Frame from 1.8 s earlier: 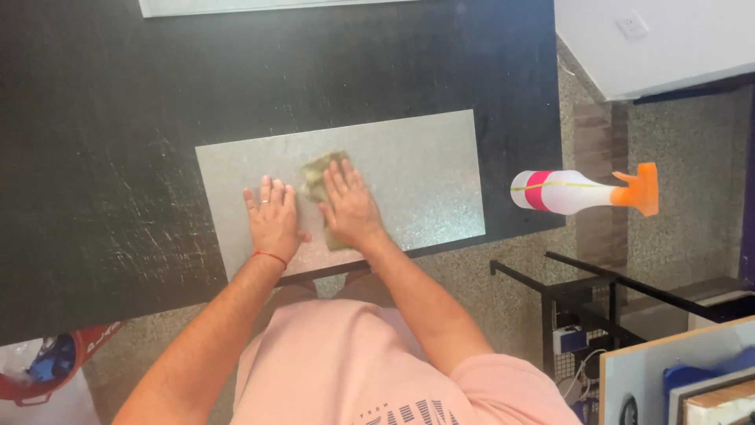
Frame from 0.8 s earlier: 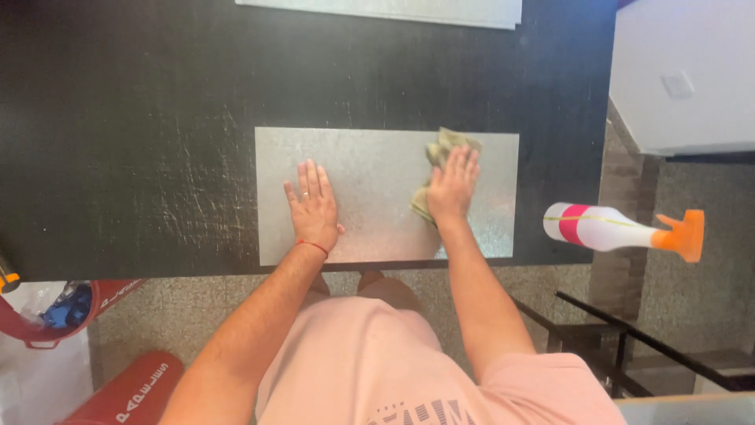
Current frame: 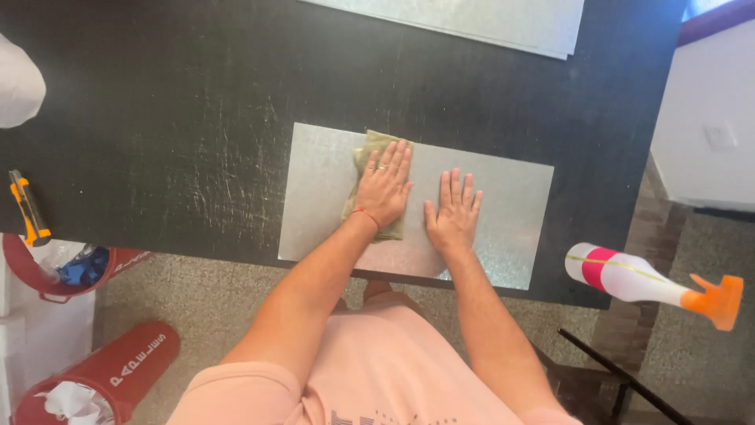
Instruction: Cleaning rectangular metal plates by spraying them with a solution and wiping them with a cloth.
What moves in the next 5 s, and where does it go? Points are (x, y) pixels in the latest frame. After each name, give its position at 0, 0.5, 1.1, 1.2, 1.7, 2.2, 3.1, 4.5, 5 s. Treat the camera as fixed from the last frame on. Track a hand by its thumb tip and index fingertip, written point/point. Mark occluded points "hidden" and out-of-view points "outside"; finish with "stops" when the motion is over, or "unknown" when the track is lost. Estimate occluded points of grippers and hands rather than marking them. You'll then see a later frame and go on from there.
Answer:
olive green cloth: (379, 184) (296, 186) (371, 249) (392, 253) (287, 246) (339, 158) (279, 219) (525, 249) (432, 209)
left hand: (411, 184)/(408, 150) (331, 180)/(315, 146) (416, 280)/(393, 230) (434, 295)/(421, 242) (334, 266)/(305, 224) (386, 172)/(359, 122) (322, 217)/(300, 177) (335, 258)/(313, 205) (332, 258)/(311, 207)
right hand: (426, 203)/(444, 174) (427, 202)/(446, 173) (429, 201)/(447, 172) (428, 200)/(445, 172) (427, 203)/(444, 175) (428, 203)/(444, 173) (428, 203)/(445, 174) (510, 226)/(539, 210) (406, 199)/(407, 169)

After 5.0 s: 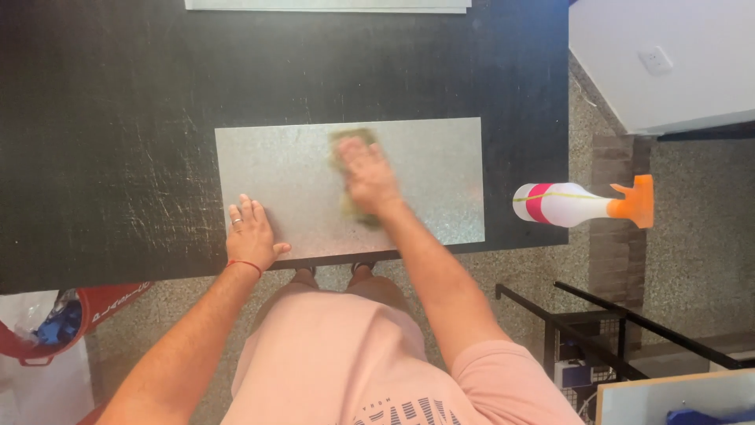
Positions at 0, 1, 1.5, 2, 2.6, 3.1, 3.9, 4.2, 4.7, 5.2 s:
rectangular metal plate: (353, 189) (355, 211) (349, 221) (340, 174) (338, 191) stops
olive green cloth: (359, 176) (503, 152) stops
white spray bottle with orange trigger: (579, 204) (579, 204) (579, 204) (579, 204) (579, 204) (579, 204) (354, 224) (362, 243) (470, 252) (554, 284)
left hand: (288, 251)/(254, 205) (282, 272)/(286, 256) (204, 225)/(215, 228) (203, 216)/(148, 201) (209, 200)/(208, 196) (199, 205)/(205, 199) (189, 192)/(207, 195) (184, 194)/(206, 200) (211, 196)/(201, 192) (330, 177)/(323, 163)
right hand: (345, 177)/(338, 148) (441, 262)/(427, 242) (491, 217)/(475, 212) (491, 185)/(492, 190) (472, 185)/(472, 179) (585, 231)/(625, 249) (281, 207)/(299, 202) (283, 231)/(304, 231) (414, 211)/(429, 221) (491, 245)/(505, 249)

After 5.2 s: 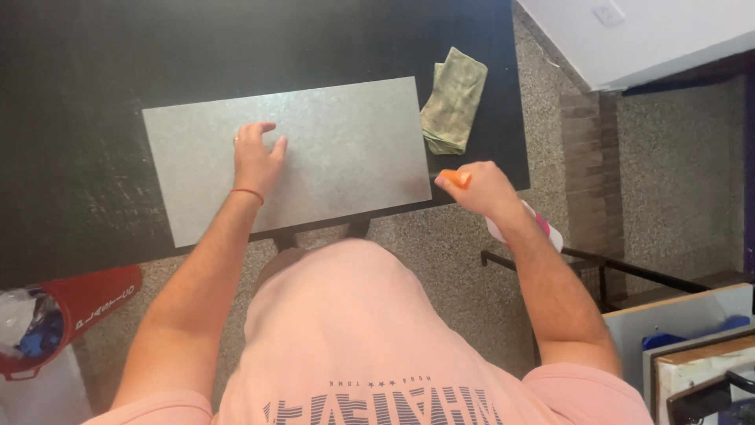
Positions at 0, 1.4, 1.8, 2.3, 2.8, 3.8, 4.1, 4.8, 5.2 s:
olive green cloth: (453, 103) (405, 163) (360, 143) (388, 131) (308, 98) (323, 116) (176, 119) (200, 212) (254, 231)
white spray bottle with orange trigger: (510, 217) (549, 140) stops
left hand: (283, 141)/(273, 127) (313, 204)/(300, 174) (223, 229)/(184, 188) (223, 229)/(184, 188) (220, 232)/(182, 188) (226, 227)/(185, 187) (226, 230)/(185, 189) (228, 222)/(191, 178) (216, 228)/(190, 176)
right hand: (443, 184)/(458, 188) (406, 158)/(413, 121) (328, 158)/(342, 130) (363, 131)/(374, 109) (303, 116)/(299, 93) (301, 120)/(308, 91) (159, 141)/(144, 112) (186, 249)/(165, 235) (252, 250)/(231, 250)

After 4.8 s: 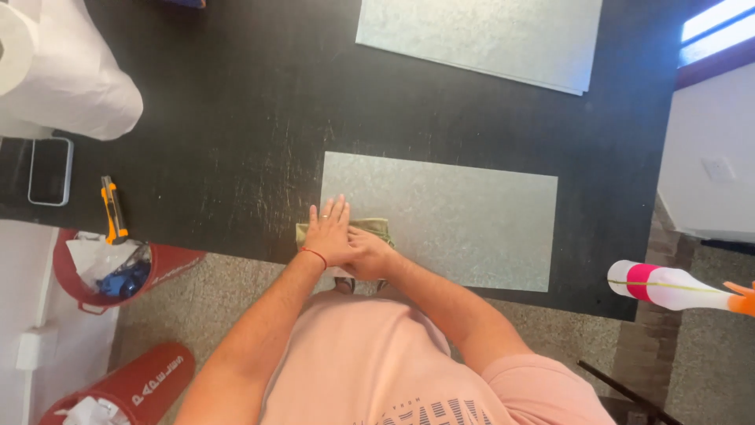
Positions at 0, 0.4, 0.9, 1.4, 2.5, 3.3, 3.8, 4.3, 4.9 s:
olive green cloth: (354, 240) (385, 271) (473, 238) (409, 245) (385, 206) (344, 151) (310, 227) (414, 245) (472, 241)
left hand: (373, 257)/(351, 206) (351, 254)/(348, 203) (340, 261)/(348, 204) (404, 224)/(397, 213) (409, 194)/(390, 163) (389, 157)/(379, 125) (358, 232)/(333, 199) (457, 257)/(443, 225) (366, 255)/(337, 207)
right hand: (336, 269)/(321, 251) (379, 288)/(363, 281) (455, 238)/(464, 217) (415, 235)/(409, 210) (452, 226)/(477, 182) (447, 217)/(477, 179) (443, 212)/(474, 178) (449, 207)/(474, 177) (459, 235)/(471, 207)

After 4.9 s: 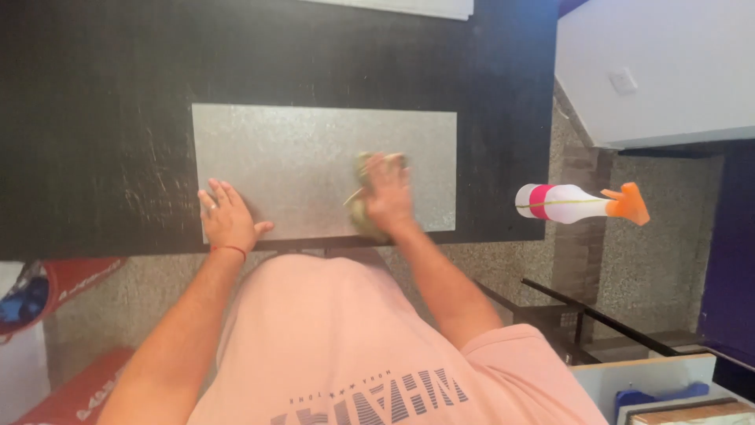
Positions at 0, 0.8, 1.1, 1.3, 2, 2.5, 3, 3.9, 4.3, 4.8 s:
olive green cloth: (377, 196) (423, 139) (438, 215) (441, 233) (341, 204) (313, 139) (203, 158) (182, 255) (162, 280) (101, 268)
white spray bottle with orange trigger: (577, 204) (577, 204) (577, 204) (577, 204) (577, 204) (577, 204) (577, 204) (578, 203) (572, 189) (236, 183)
left hand: (271, 232)/(225, 187) (270, 230)/(224, 187) (271, 230)/(225, 187) (272, 230)/(226, 187) (319, 187)/(301, 172) (343, 159)/(326, 123) (236, 166)/(207, 145) (172, 249)/(175, 264) (187, 288)/(159, 283) (111, 285)/(94, 241)
right hand: (364, 193)/(370, 161) (401, 135)/(411, 106) (420, 212)/(434, 186) (451, 225)/(445, 207) (398, 199)/(405, 171) (350, 199)/(357, 164) (349, 197)/(358, 162) (539, 196)/(613, 224) (538, 182)/(597, 200) (215, 218)/(226, 158)

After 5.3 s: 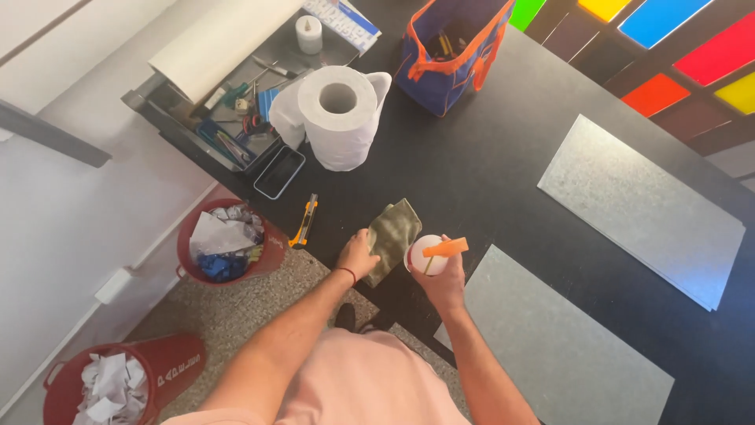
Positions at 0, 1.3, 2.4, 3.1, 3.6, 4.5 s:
rectangular metal plate: (554, 360) (544, 346) (626, 413) (617, 413) (626, 417) (605, 404)
white spray bottle with orange trigger: (432, 255) (422, 214) hidden hidden hidden hidden
left hand: (377, 255)/(367, 232) (446, 359)/(464, 340) outside/(554, 416) (532, 424)/(535, 408) outside/(537, 407) (513, 392)/(494, 389)
right hand: (410, 268)/(447, 233) (534, 407)/(561, 405) outside outside outside outside

